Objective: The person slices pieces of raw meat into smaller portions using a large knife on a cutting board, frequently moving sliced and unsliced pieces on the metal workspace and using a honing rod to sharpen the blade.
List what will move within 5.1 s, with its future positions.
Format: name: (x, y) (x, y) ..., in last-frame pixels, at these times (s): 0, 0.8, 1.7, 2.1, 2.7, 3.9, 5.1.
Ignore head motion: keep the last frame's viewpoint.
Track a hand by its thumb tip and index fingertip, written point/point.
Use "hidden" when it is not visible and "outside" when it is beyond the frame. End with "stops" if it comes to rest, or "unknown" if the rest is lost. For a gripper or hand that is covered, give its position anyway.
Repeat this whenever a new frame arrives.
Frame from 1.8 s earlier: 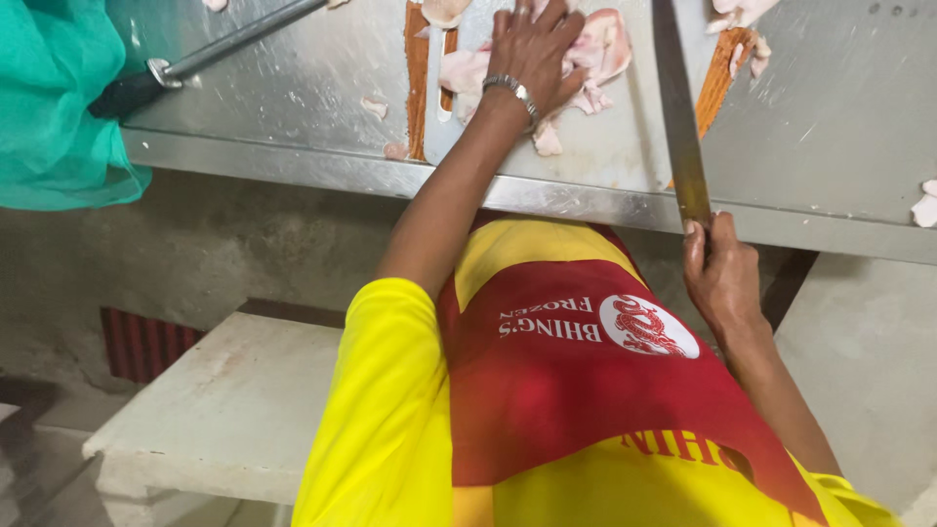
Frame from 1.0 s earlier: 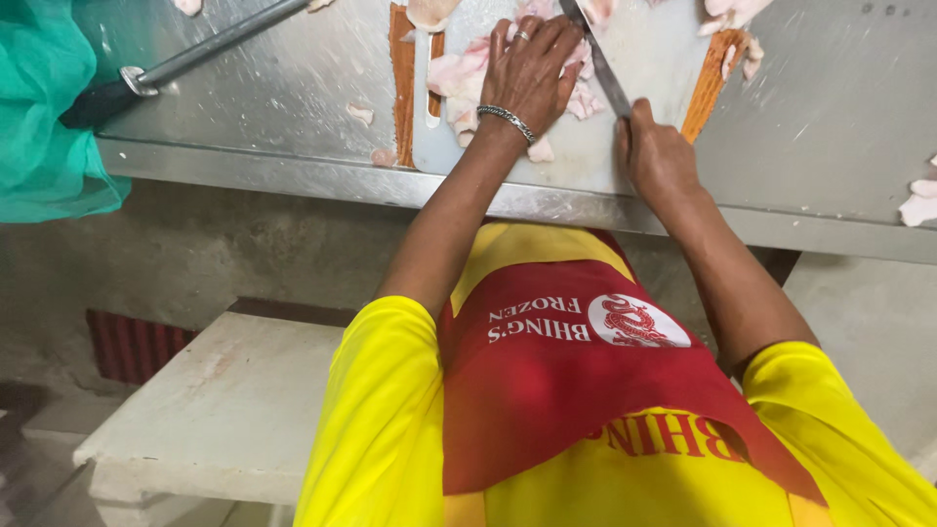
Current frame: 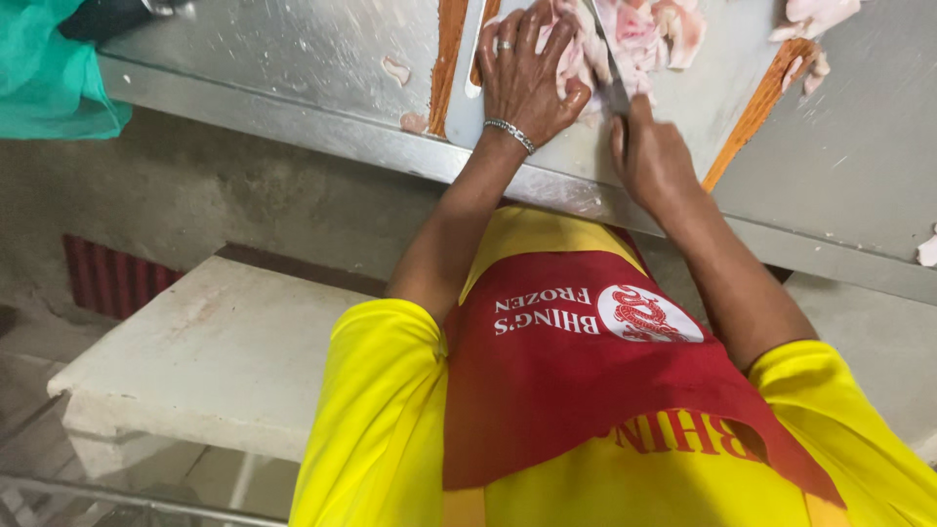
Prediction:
large knife with wooden handle: (603, 44) (705, 40) (602, 35) (615, 26) (586, 103) (641, 36) (737, 24)
pink fatty piece of raw meat: (593, 44) (603, 47) (616, 36) (584, 55) (599, 58) (585, 58) (621, 44)
left hand: (571, 86)/(566, 25) (572, 77)/(546, 15) (573, 77)/(549, 14) (561, 107)/(526, 44) (563, 100)/(537, 40) (488, 101)/(441, 53) (539, 118)/(512, 84)
right hand: (617, 132)/(637, 123) (692, 113)/(708, 114) (621, 126)/(641, 111) (619, 116)/(637, 105) (620, 187)/(639, 176) (633, 114)/(649, 97) (677, 86)/(682, 74)

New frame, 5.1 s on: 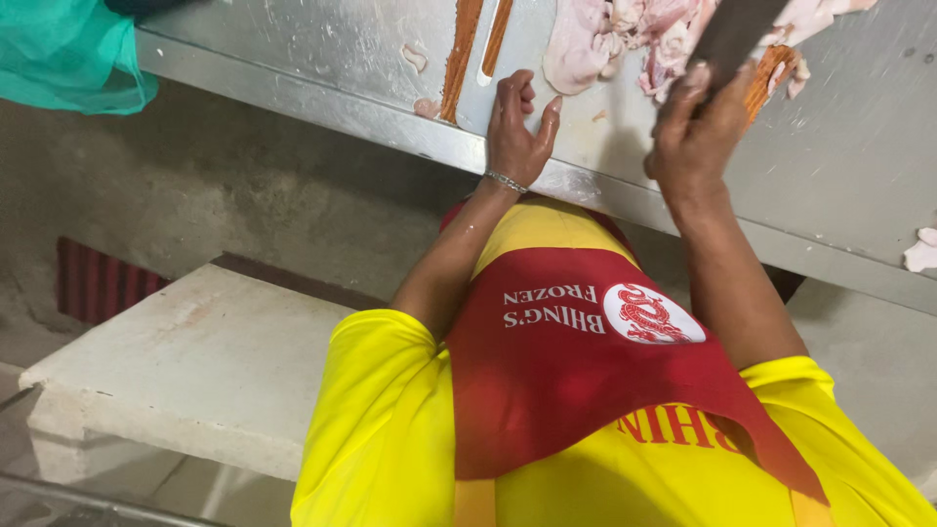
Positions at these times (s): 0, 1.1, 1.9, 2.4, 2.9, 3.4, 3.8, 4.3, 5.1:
large knife with wooden handle: (739, 22) (641, 21) outside outside (847, 13) (841, 59) (886, 72) outside (700, 28)
pink fatty piece of raw meat: (637, 37) (633, 29) outside hidden hidden hidden hidden hidden hidden
long pink and white piece of raw meat: hidden hidden outside outside outside outside (701, 24) (665, 39) (665, 50)
left hand: (556, 106)/(534, 74) (538, 82)/(530, 80) (423, 12)/(416, 10) outside unknown
right hand: (685, 75)/(689, 66) (646, 107)/(656, 99) outside outside (772, 87)/(752, 111) (767, 138)/(748, 157) (804, 156)/(802, 157) (724, 81)/(749, 60) (702, 110)/(720, 100)

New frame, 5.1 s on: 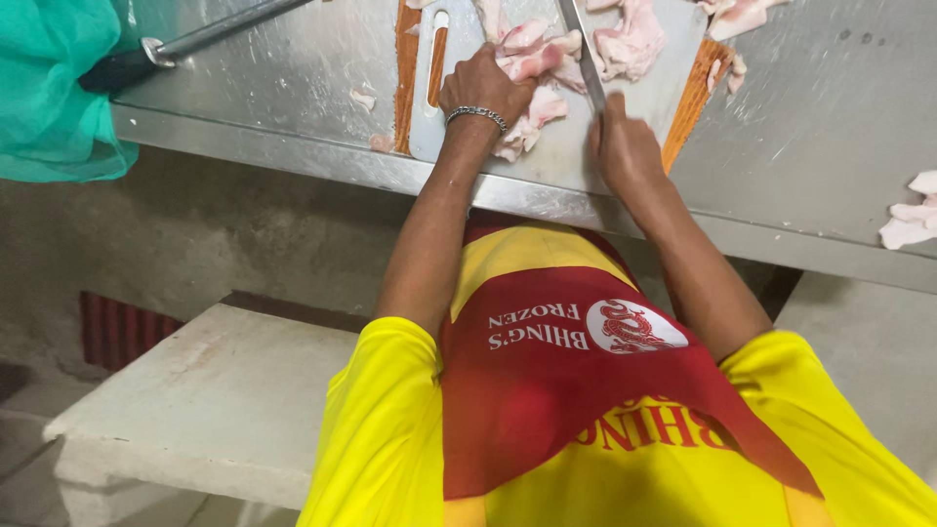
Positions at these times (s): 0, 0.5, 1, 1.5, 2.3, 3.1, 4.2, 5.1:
large knife with wooden handle: (577, 37) (715, 29) (614, 11) (664, 163) (543, 26) (519, 4) (585, 78) (564, 133)
long pink and white piece of raw meat: (553, 62) (548, 68) (506, 74) (519, 82) (560, 64) (545, 47) (550, 61) (540, 57)
left hand: (534, 84)/(495, 56) (536, 77)/(490, 56) (603, 72)/(614, 34) (596, 62)/(592, 34) (520, 95)/(489, 45) (520, 92)/(462, 47) (517, 80)/(458, 40) (514, 87)/(461, 49)
right hand: (596, 116)/(613, 104) (687, 112)/(698, 115) (633, 89)/(651, 79) (696, 249)/(714, 242) (576, 108)/(592, 89) (558, 72)/(570, 58) (622, 157)/(639, 156) (597, 215)/(610, 199)

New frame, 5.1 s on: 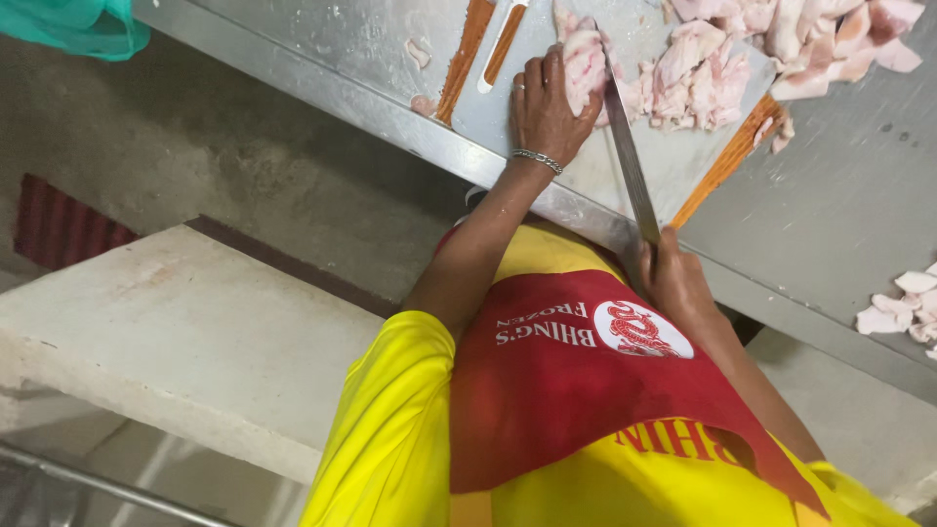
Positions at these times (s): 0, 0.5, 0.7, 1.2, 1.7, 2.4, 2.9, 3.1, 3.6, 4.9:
large knife with wooden handle: (625, 154) (612, 109) (633, 138) (628, 48) (617, 125) (607, 100) (703, 79) (572, 86) (598, 174) (667, 90)
long pink and white piece of raw meat: (622, 76) (626, 77) (620, 82) (615, 77) (613, 82) (610, 91) (578, 97) (572, 105) (589, 94) (574, 76)
left hand: (594, 97)/(556, 46) (591, 99)/(557, 43) (592, 97)/(571, 32) (582, 114)/(537, 62) (595, 115)/(559, 59) (588, 109)/(547, 65) (551, 116)/(518, 80) (553, 122)/(524, 86) (577, 119)/(560, 73) (571, 108)/(549, 53)
right hand: (638, 238)/(652, 226) (626, 187)/(645, 173) (649, 215)/(667, 211) (632, 123)/(637, 108) (652, 212)/(669, 197) (625, 179)/(644, 169) (641, 135)/(650, 127) (585, 163)/(604, 142) (607, 245)/(622, 237) (674, 160)/(690, 166)

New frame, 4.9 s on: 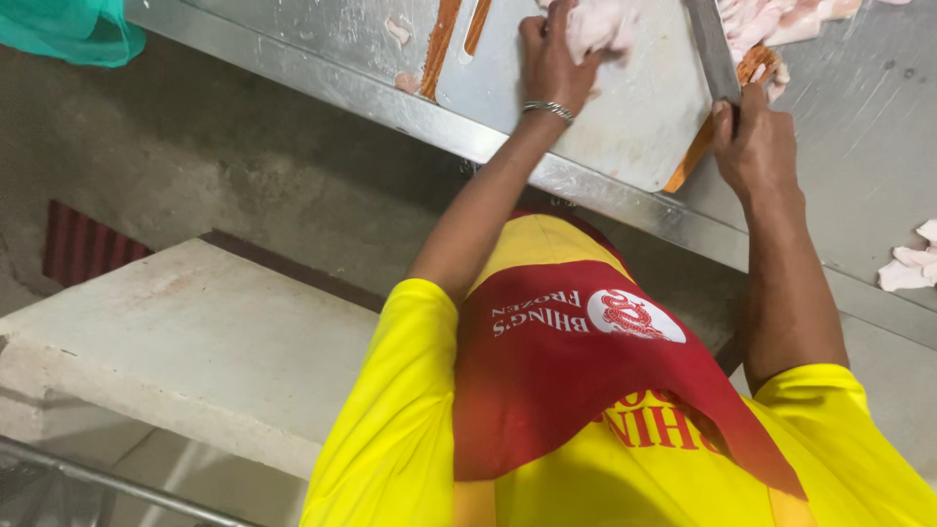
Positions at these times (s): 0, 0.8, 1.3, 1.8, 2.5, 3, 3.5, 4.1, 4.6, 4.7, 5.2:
large knife with wooden handle: (706, 29) (639, 73) (611, 2) (803, 43) (635, 114) (630, 110) (589, 115) outside outside outside outside
long pink and white piece of raw meat: (600, 26) (618, 66) (613, 66) (604, 66) (626, 48) (630, 50) (588, 38) outside outside stops
left hand: (597, 63)/(572, 3) (618, 88)/(611, 37) (614, 94)/(611, 41) (561, 95)/(527, 50) (616, 87)/(608, 40) (606, 70)/(602, 28) (452, 105)/(443, 88) (384, 100)/(380, 91) outside outside outside
right hand: (716, 106)/(734, 112) (661, 161)/(679, 154) (632, 69)/(649, 49) (673, 118)/(685, 107) (651, 201)/(668, 180) (653, 194)/(671, 184) (645, 191)/(658, 192) (781, 33)/(784, 40) (716, 22)/(705, 41) (725, 9)/(710, 36) (717, 10)/(708, 34)

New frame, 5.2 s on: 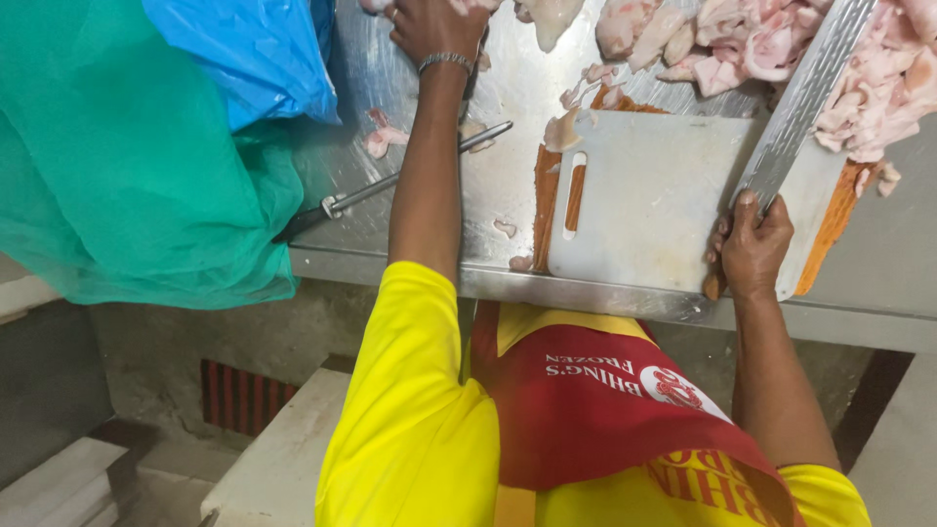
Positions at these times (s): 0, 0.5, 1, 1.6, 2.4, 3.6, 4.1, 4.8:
large knife with wooden handle: (798, 110) (798, 118) (764, 188) (702, 262) (688, 294) (648, 195) (617, 206) (631, 233)
large pale slab of raw meat: (432, 7) (436, 20) (615, 180) (529, 220) (565, 222) (566, 218) stops
left hand: (480, 15)/outside outside (557, 164)/(584, 165) (468, 220)/(444, 203) (609, 223)/(596, 182) (610, 223)/(595, 181) (597, 218)/(586, 185) (600, 217)/(586, 182)
right hand: (742, 191)/(740, 207) (747, 193)/(744, 208) (721, 231)/(723, 243) (713, 343)/(712, 335) (721, 380)/(735, 373) (670, 258)/(686, 254) (645, 279)/(660, 252) (664, 308)/(680, 285)

